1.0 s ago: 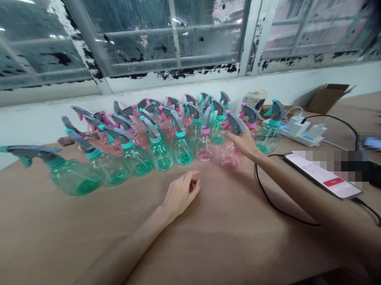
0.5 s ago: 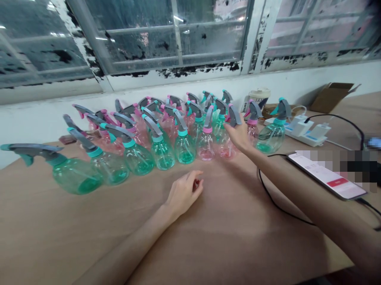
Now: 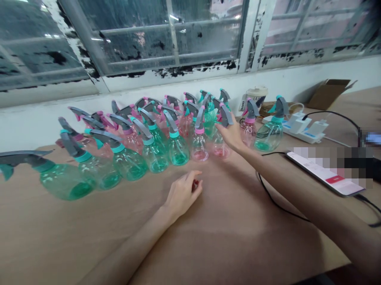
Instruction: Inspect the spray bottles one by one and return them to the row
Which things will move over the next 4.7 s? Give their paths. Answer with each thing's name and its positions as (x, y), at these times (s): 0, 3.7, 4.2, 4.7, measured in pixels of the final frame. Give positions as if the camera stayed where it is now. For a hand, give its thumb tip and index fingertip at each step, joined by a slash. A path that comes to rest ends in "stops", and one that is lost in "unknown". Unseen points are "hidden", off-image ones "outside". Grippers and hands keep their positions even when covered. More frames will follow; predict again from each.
pink spray bottle with grey trigger head: (221, 139) (225, 181) (222, 178) hidden
right hand: (217, 124)/(219, 115) (208, 168)/(223, 175) (209, 162)/(211, 168) unknown

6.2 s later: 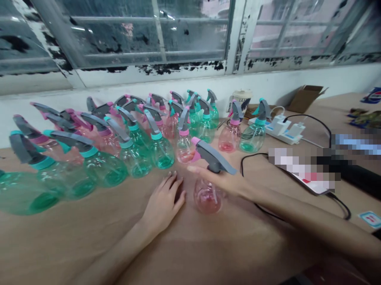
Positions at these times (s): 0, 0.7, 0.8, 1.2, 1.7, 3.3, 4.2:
pink spray bottle with grey trigger head: (208, 187) (220, 174) (220, 175) (216, 147) (206, 139) stops
darker pink spray bottle with grey trigger head: (230, 135) (230, 135) (230, 135) (230, 135) (230, 135) (253, 179) (256, 171)
left hand: (183, 191)/(183, 180) (183, 190)/(183, 181) (183, 191)/(183, 180) (184, 191)/(183, 181) (183, 191)/(182, 180) (183, 189)/(182, 178) (193, 189)/(191, 177)
right hand: (189, 168)/(192, 166) (219, 188)/(219, 150) (218, 188)/(220, 160) (212, 155)/(217, 140) (212, 142)/(216, 133) (236, 152)/(240, 146) (241, 156)/(229, 153)

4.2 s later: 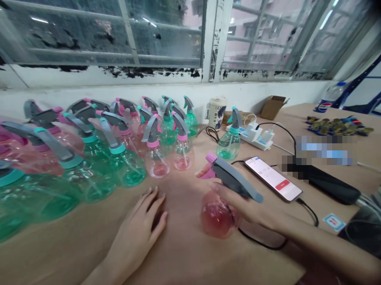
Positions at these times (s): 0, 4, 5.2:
left hand: (165, 213)/(165, 196) (179, 213)/(180, 196) (179, 213)/(180, 195)
right hand: (209, 179)/(198, 173) (205, 205)/(199, 175) unknown

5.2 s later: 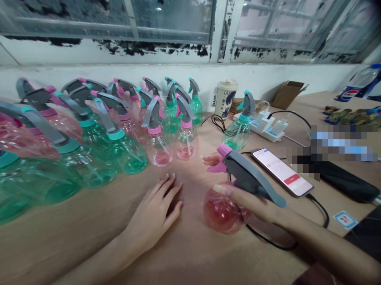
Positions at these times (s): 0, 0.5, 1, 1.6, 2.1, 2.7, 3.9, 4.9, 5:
darker pink spray bottle with grey trigger head: hidden (231, 207) (227, 203) (226, 203) (230, 209) (222, 199) (210, 136) stops

